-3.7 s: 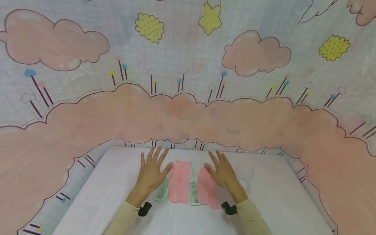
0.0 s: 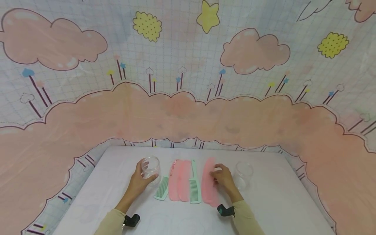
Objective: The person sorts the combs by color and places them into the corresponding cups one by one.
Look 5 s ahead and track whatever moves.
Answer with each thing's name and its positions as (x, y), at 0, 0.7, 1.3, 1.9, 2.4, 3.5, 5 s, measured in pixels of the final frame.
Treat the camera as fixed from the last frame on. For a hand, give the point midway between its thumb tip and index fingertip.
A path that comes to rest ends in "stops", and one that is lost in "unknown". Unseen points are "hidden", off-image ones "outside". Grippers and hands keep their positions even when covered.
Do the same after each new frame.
pink comb: (207, 180) (207, 172) (202, 165) (197, 159) (190, 156) (171, 148) (154, 150)
right hand: (208, 170) (207, 162) (204, 157) (198, 152) (191, 150) (173, 144) (154, 147)

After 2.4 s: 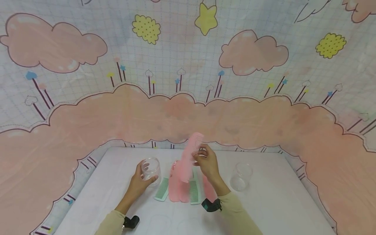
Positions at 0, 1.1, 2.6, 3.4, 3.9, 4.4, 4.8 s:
pink comb: (189, 157) (170, 149) (154, 151) (153, 158) (151, 162) stops
right hand: (190, 151) (173, 145) (154, 148) (153, 155) (151, 159) (153, 157) (156, 154)

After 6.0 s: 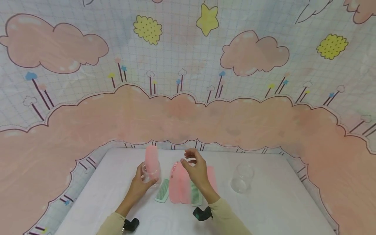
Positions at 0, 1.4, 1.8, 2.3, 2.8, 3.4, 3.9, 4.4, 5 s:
right hand: (179, 155) (207, 167) (210, 168) (211, 174) (208, 177) (207, 179) (209, 180) (210, 173) (213, 175)

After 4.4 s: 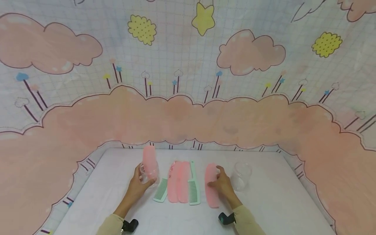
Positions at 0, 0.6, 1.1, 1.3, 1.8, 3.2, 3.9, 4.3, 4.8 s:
pink comb: (211, 185) (212, 189) (211, 186) (211, 184) (212, 174) (195, 171) (179, 162) (172, 161) (164, 160)
right hand: (209, 175) (212, 177) (210, 172) (210, 170) (211, 163) (195, 162) (179, 155) (173, 153) (164, 152)

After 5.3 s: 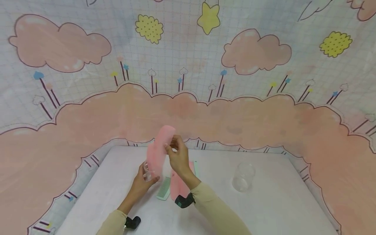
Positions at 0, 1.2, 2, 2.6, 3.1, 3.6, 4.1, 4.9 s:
pink comb: (160, 149) (154, 154) (153, 159) stops
right hand: (163, 141) (154, 147) (153, 153) (153, 158) (155, 157) (159, 152) (164, 151) (180, 156)

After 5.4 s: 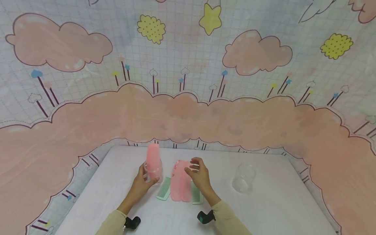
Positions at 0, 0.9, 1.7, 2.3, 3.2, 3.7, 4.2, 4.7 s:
right hand: (184, 164) (182, 171) (183, 174) (182, 170) (180, 172) (178, 175) (181, 171) (185, 170)

